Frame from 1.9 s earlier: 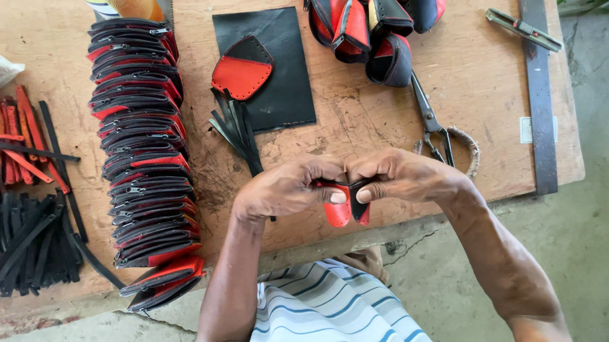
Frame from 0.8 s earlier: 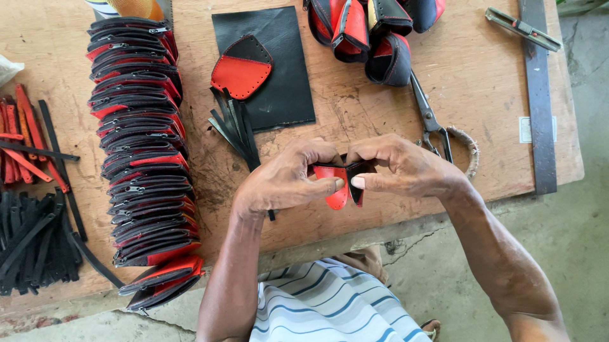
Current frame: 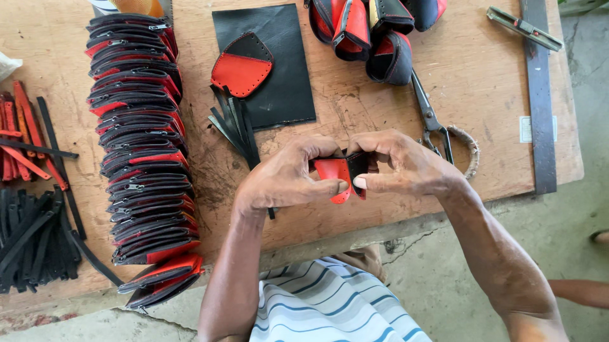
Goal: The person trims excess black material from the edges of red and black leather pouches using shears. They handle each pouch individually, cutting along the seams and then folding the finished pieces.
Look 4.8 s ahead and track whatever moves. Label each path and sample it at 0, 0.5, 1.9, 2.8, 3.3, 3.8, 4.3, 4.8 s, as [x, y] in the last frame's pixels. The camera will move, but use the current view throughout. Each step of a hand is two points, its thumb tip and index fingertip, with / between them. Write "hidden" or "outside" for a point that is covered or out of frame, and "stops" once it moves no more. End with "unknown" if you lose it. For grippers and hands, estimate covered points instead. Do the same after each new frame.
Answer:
red and black leather pouch: [341, 175] [339, 173] [333, 167] [342, 144] [341, 145] [341, 144] [340, 142] [336, 143]
left hand: [339, 189]/[331, 175] [341, 182]/[334, 172] [338, 177]/[334, 156] [330, 151]/[329, 138] [327, 150]/[326, 139] [328, 150]/[326, 137] [333, 160]/[326, 139] [333, 158]/[321, 139]
right hand: [358, 187]/[353, 172] [352, 183]/[347, 168] [344, 182]/[336, 163] [360, 154]/[371, 132] [358, 164]/[370, 137] [355, 161]/[367, 135] [353, 159]/[368, 132] [346, 160]/[365, 134]

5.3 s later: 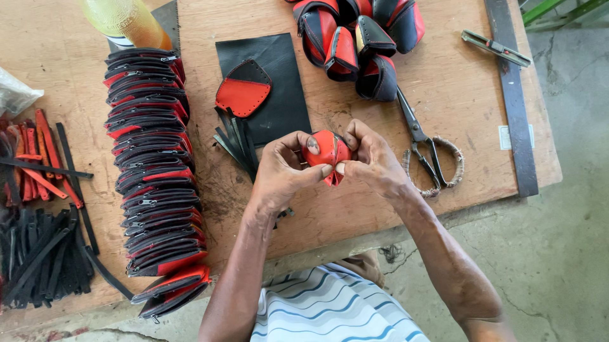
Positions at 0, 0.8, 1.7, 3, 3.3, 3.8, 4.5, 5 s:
red and black leather pouch: [328, 154] [331, 156] [333, 156] [343, 153] [343, 157] [345, 164] stops
left hand: [329, 169]/[315, 153] [330, 167]/[317, 154] [336, 166]/[323, 149] [341, 154]/[338, 120] [339, 153]/[340, 122] [340, 159]/[344, 126] [346, 164]/[353, 136] [343, 163]/[351, 136]
right hand: [341, 167]/[354, 147] [338, 166]/[355, 148] [348, 165]/[354, 150] [351, 148]/[355, 138] [350, 152]/[357, 140] [353, 157]/[359, 143] [354, 164]/[364, 152] [358, 162]/[364, 150]

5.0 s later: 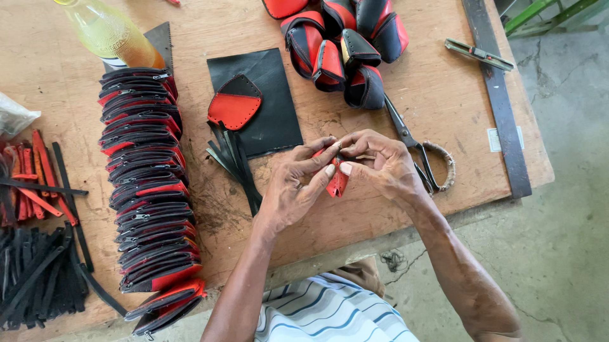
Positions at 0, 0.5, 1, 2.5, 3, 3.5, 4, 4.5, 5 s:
red and black leather pouch: [334, 175] [329, 168] [330, 170] [320, 178] [320, 157] [337, 159] [333, 159] [335, 161] [326, 164]
left hand: [331, 170]/[337, 144] [331, 174]/[315, 135] [334, 180]/[327, 158] [334, 197]/[320, 168] [313, 159]/[306, 144] [329, 169]/[326, 164] [334, 192]/[332, 166] [335, 204]/[322, 178] [335, 184]/[317, 158]
right hand: [346, 169]/[351, 157] [347, 172]/[349, 161] [346, 179]/[353, 169] [337, 198]/[337, 178] [335, 185]/[352, 140] [365, 161]/[363, 153] [360, 175]/[362, 158] [361, 184]/[359, 149] [346, 176]/[353, 152]

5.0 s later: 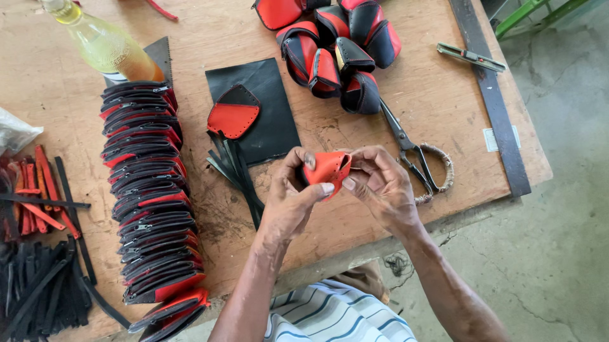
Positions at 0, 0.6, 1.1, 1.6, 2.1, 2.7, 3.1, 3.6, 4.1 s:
red and black leather pouch: [325, 171] [332, 168] [316, 175] [314, 175] [312, 177] [317, 176] [315, 175] [312, 174] [325, 164]
left hand: [335, 190]/[316, 165] [332, 174]/[316, 147] [323, 176]/[309, 144] [321, 177]/[303, 151] [319, 181]/[299, 157] [322, 183]/[311, 162] [315, 178]/[306, 158] [314, 175]/[302, 159] [326, 167]/[321, 140]
right hand: [345, 182]/[351, 157] [344, 169]/[345, 146] [332, 183]/[335, 156] [336, 174]/[334, 166] [335, 179]/[332, 170] [334, 179]/[340, 173] [331, 177]/[334, 167] [327, 178]/[336, 171] [337, 162]/[338, 156]

